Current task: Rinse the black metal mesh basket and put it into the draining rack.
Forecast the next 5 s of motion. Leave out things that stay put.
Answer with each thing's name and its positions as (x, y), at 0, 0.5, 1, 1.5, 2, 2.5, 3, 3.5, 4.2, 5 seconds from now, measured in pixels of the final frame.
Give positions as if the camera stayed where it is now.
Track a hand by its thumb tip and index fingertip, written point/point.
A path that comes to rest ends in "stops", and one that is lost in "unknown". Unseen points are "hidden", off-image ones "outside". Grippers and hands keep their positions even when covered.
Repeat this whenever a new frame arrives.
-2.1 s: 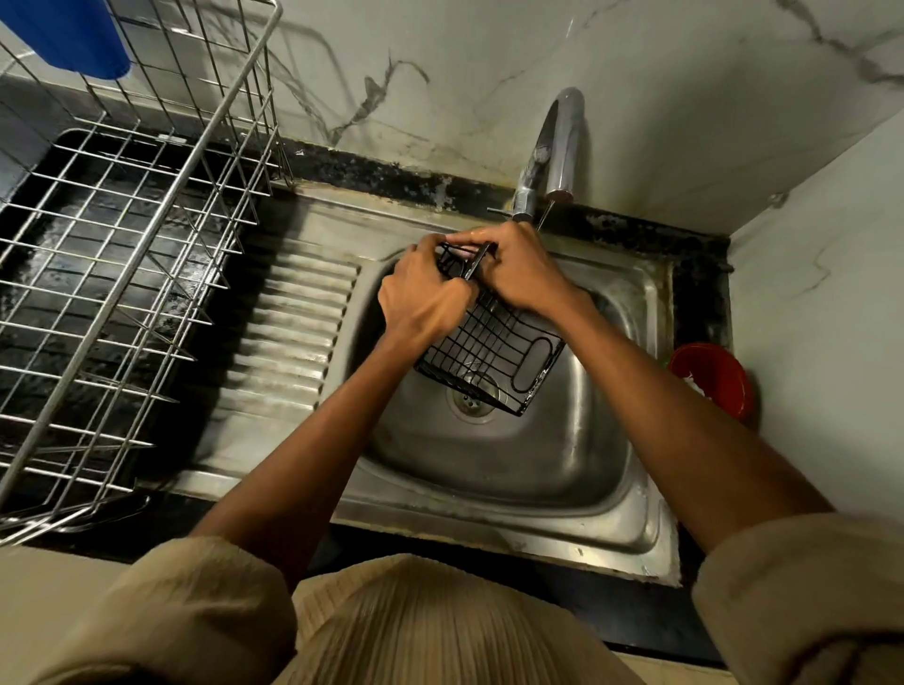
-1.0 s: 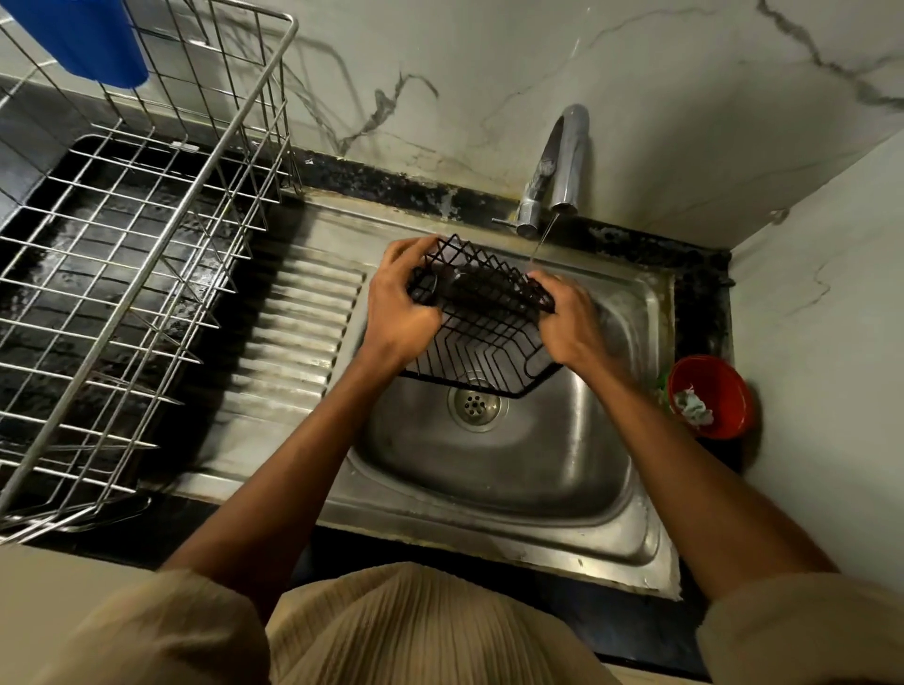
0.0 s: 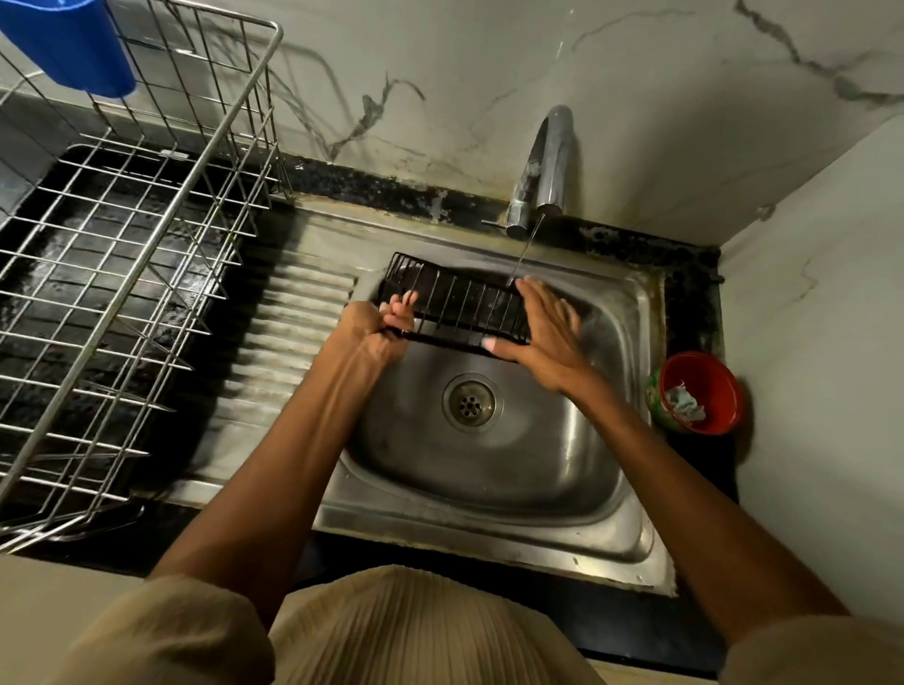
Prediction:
black wire mesh basket: (456, 305) (483, 316) (510, 313) (492, 335) (466, 328) (477, 320) (489, 328) (492, 329) (495, 334) (478, 331)
left hand: (402, 309)/(405, 297) (387, 343)/(392, 338) (414, 327)/(417, 329) (418, 302)/(417, 313) (399, 316)/(392, 326) (457, 256)/(488, 265) (471, 269)/(506, 289) (479, 250)/(511, 272) (481, 242)/(518, 289) (475, 242)/(481, 235)
right hand: (484, 344)/(517, 283) (444, 288)/(471, 241) (429, 272)/(466, 225) (473, 229)/(465, 260) (526, 269)/(521, 320) (523, 233)/(505, 237) (526, 260)/(504, 235) (570, 264)/(527, 271) (553, 280)/(506, 268) (481, 317)/(500, 244)

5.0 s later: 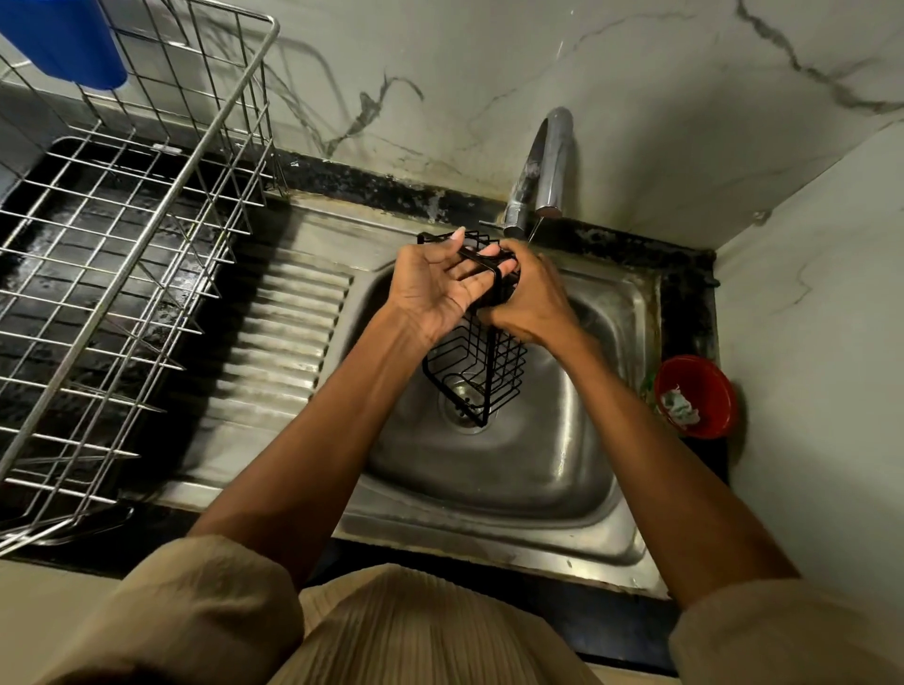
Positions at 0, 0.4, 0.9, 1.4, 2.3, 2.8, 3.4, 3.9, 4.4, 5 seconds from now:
black wire mesh basket: (475, 333) (479, 331) (500, 354) (489, 342) (471, 319) (486, 329) (506, 314) (507, 329) (502, 324) (488, 316)
left hand: (473, 244)/(479, 236) (478, 293)/(526, 322) (440, 263)/(524, 306) (438, 265)/(520, 307) (437, 271)/(496, 281) (441, 258)/(478, 269) (474, 256)/(516, 270) (469, 262)/(508, 269) (460, 268)/(487, 267) (454, 275)/(468, 267)
right hand: (478, 318)/(497, 246) (468, 229)/(503, 253) (515, 246)/(491, 223) (526, 269)/(492, 248) (543, 287)/(513, 295) (524, 306)/(516, 273) (506, 252)/(496, 228) (552, 260)/(521, 253) (536, 270)/(499, 260) (532, 276)/(492, 278)

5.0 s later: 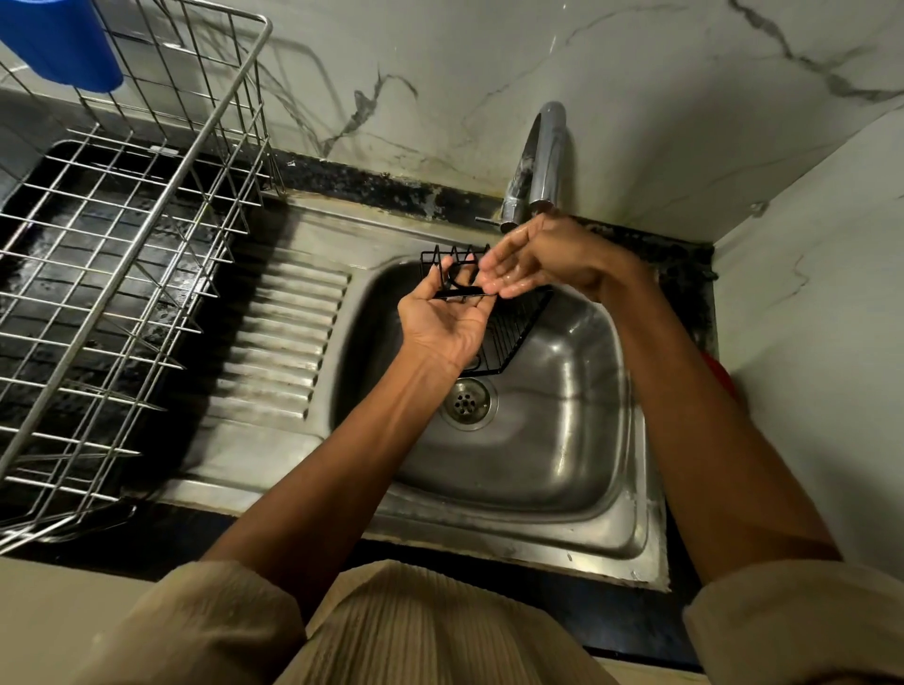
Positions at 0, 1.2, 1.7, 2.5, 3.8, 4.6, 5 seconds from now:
black wire mesh basket: (483, 311) (450, 308) (449, 304) (476, 340) (474, 309) (489, 317) (495, 339)
left hand: (449, 271)/(462, 263) (399, 295)/(423, 280) (391, 290)/(416, 274) (397, 300)/(431, 303) (390, 366)/(424, 361) (427, 269)/(416, 289) (442, 345)/(453, 347)
right hand: (526, 270)/(487, 273) (555, 259)/(519, 259) (551, 252)/(517, 251) (522, 268)/(487, 260) (502, 220)/(500, 231) (518, 240)/(536, 271) (519, 360)/(531, 391)

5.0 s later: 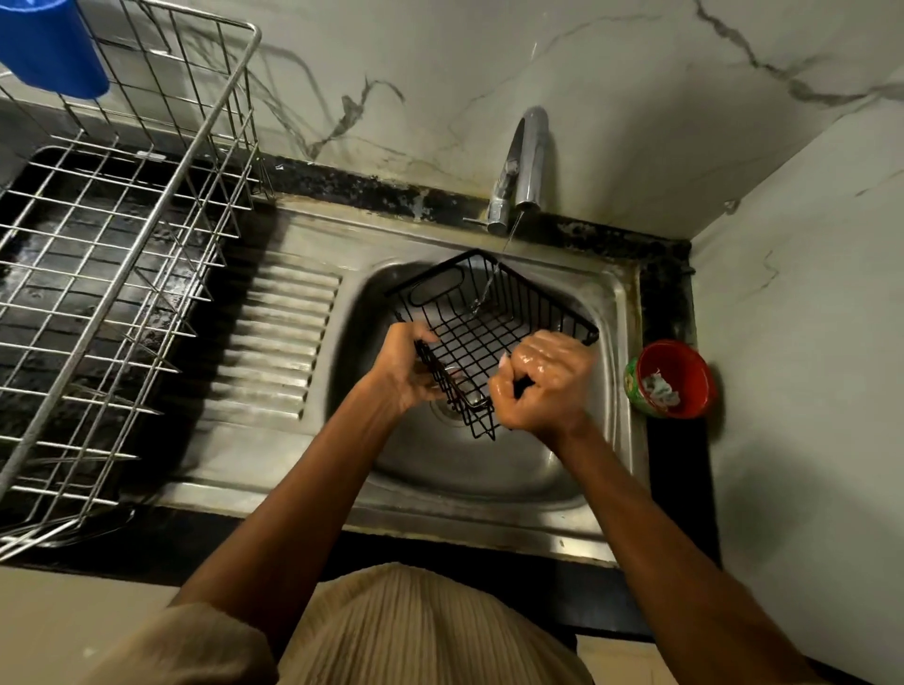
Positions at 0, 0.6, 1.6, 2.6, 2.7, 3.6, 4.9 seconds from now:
black wire mesh basket: (487, 336) (479, 337) (454, 358) (435, 353) (435, 351) (440, 344) (462, 371)
left hand: (436, 343)/(446, 345) (448, 345)/(405, 298) (456, 319)/(379, 321) (424, 328)/(372, 316) (423, 328)/(372, 314) (421, 383)/(384, 323) (374, 404)/(388, 387)
right hand: (511, 355)/(523, 384) (508, 293)/(505, 280) (445, 250)/(434, 229) (500, 212)/(508, 219) (507, 215)/(504, 230) (502, 339)/(498, 331) (548, 376)/(540, 371)

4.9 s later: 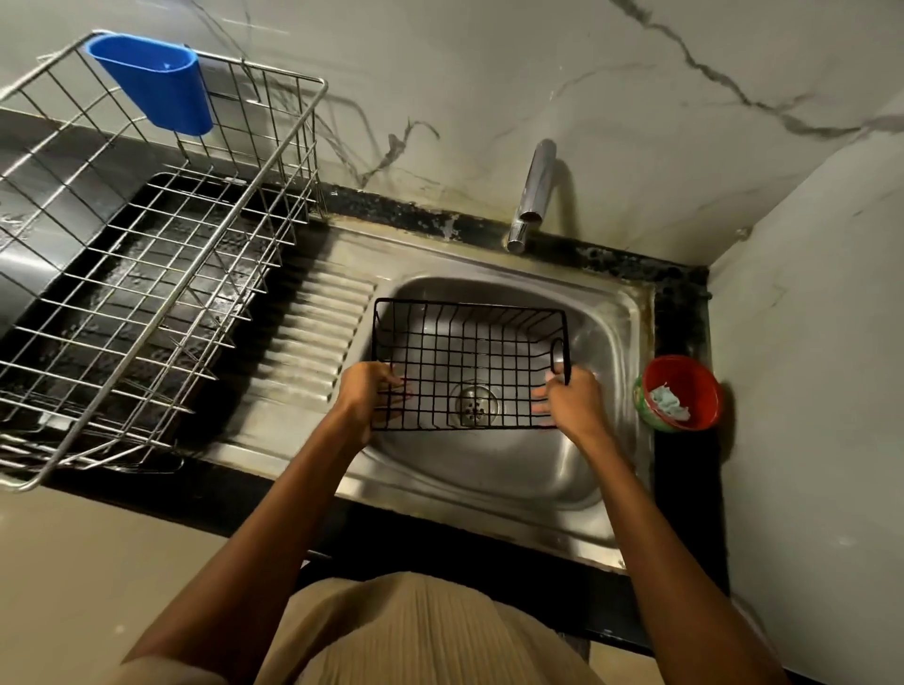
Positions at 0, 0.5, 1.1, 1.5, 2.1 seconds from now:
black wire mesh basket: (470, 364) (415, 255) (59, 119) (90, 193) (129, 229)
left hand: (389, 385)/(403, 373) (291, 261)/(318, 251) outside outside (53, 223)/(74, 232)
right hand: (551, 377)/(545, 373) (538, 278)/(522, 280) (183, 144)/(182, 176) (195, 237)/(190, 237) (201, 265)/(195, 266)

